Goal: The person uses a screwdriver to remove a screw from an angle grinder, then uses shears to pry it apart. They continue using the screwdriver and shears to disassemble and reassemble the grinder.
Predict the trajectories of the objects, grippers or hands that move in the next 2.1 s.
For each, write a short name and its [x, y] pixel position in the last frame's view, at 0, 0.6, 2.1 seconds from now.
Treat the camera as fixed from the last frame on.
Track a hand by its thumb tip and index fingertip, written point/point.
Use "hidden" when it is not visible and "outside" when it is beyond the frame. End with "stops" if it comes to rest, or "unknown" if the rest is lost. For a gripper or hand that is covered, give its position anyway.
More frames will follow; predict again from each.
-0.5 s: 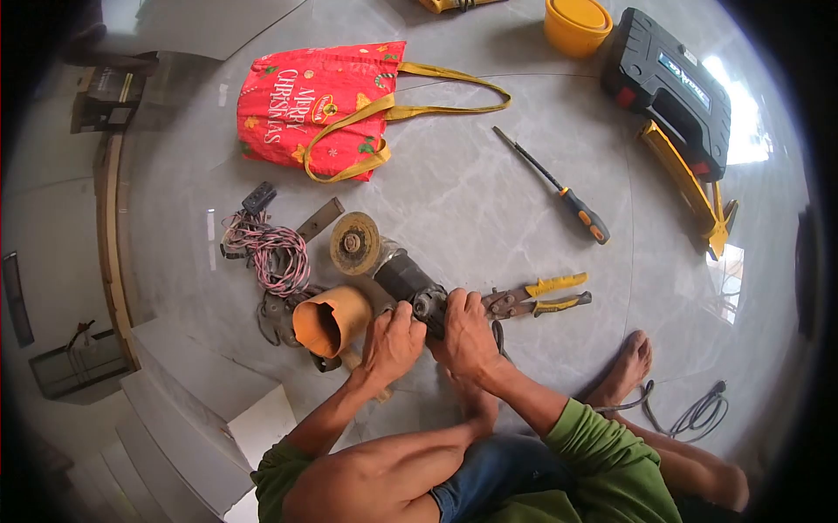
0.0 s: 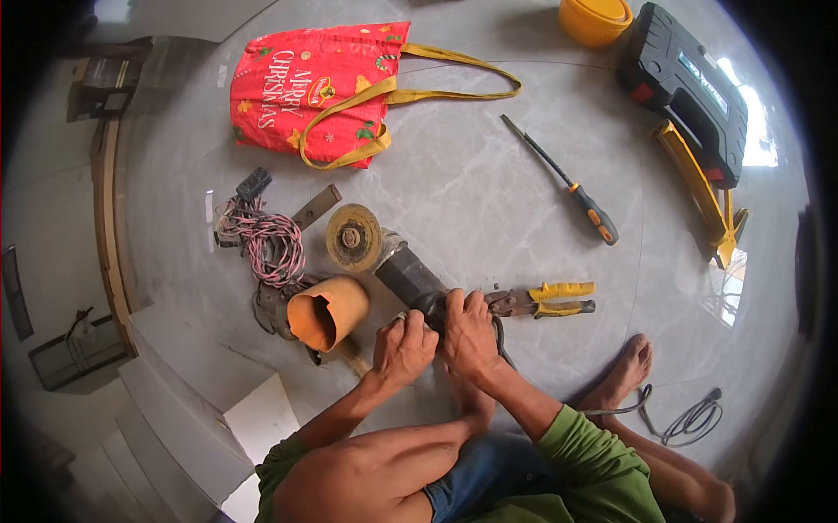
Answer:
yellow-handled shears: [537, 301] [537, 301] [625, 284]
left hand: [425, 324]/[415, 325] [419, 327]/[413, 322] [438, 281]/[415, 277]
right hand: [439, 325]/[453, 302] [433, 331]/[456, 297] [642, 316]/[619, 281]

